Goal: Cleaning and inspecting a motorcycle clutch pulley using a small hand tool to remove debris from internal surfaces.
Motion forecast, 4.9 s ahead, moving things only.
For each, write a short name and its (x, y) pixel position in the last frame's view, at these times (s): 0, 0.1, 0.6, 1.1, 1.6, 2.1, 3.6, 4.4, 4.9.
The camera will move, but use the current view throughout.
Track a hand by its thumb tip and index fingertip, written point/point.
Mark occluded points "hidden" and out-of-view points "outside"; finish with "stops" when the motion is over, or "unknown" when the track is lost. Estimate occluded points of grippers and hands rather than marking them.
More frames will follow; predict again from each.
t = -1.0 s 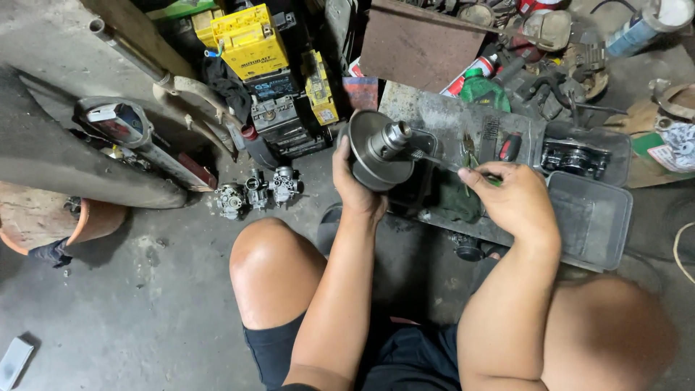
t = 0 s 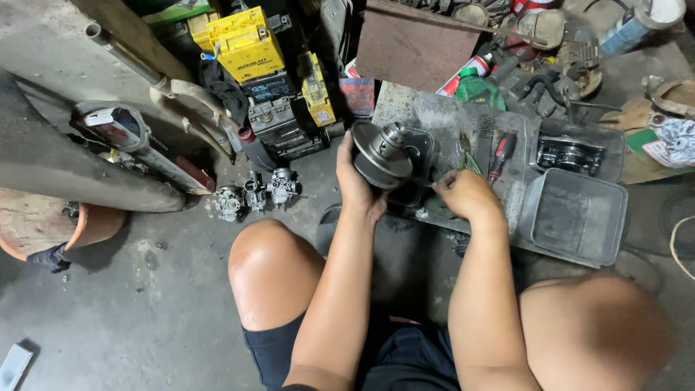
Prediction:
metal clutch pulley: (381, 154) (382, 152) (378, 149) (382, 150) (398, 161) (408, 173) (385, 156) (395, 159) (404, 167)
small green-handled brush: (430, 185) (433, 179) (471, 148) (452, 159) (446, 151) (443, 159) (434, 169) (451, 165) (461, 163)
left hand: (345, 127)/(370, 132) (344, 127)/(368, 129) (327, 137)/(354, 129) (325, 132)/(359, 121) (351, 138)/(394, 112) (365, 144)/(412, 126) (344, 134)/(372, 134) (356, 136)/(381, 138) (369, 136)/(398, 142)
right hand: (440, 189)/(445, 191) (445, 183)/(450, 187) (486, 158)/(492, 171) (470, 171)/(475, 179) (455, 161)/(470, 166) (459, 168)/(467, 168) (446, 180)/(455, 187) (463, 177)/(474, 187) (477, 175)/(485, 182)

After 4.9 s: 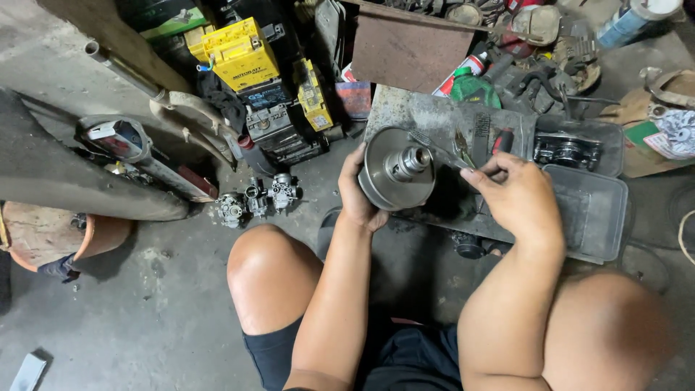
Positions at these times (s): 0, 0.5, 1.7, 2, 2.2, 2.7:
metal clutch pulley: (397, 168) (385, 158) (378, 156) stops
small green-handled brush: (455, 163) (452, 185) (445, 150) (419, 172) (421, 167) (427, 171)
left hand: (361, 139)/(390, 144) (355, 152)/(365, 119) (338, 141)/(369, 134) (330, 144)/(359, 134) (334, 144)/(361, 135) (331, 143)/(355, 135)
right hand: (471, 175)/(480, 181) (464, 198)/(481, 210) (459, 155)/(462, 161) (439, 172)/(442, 177) (439, 167)/(442, 171) (447, 171)/(452, 171)

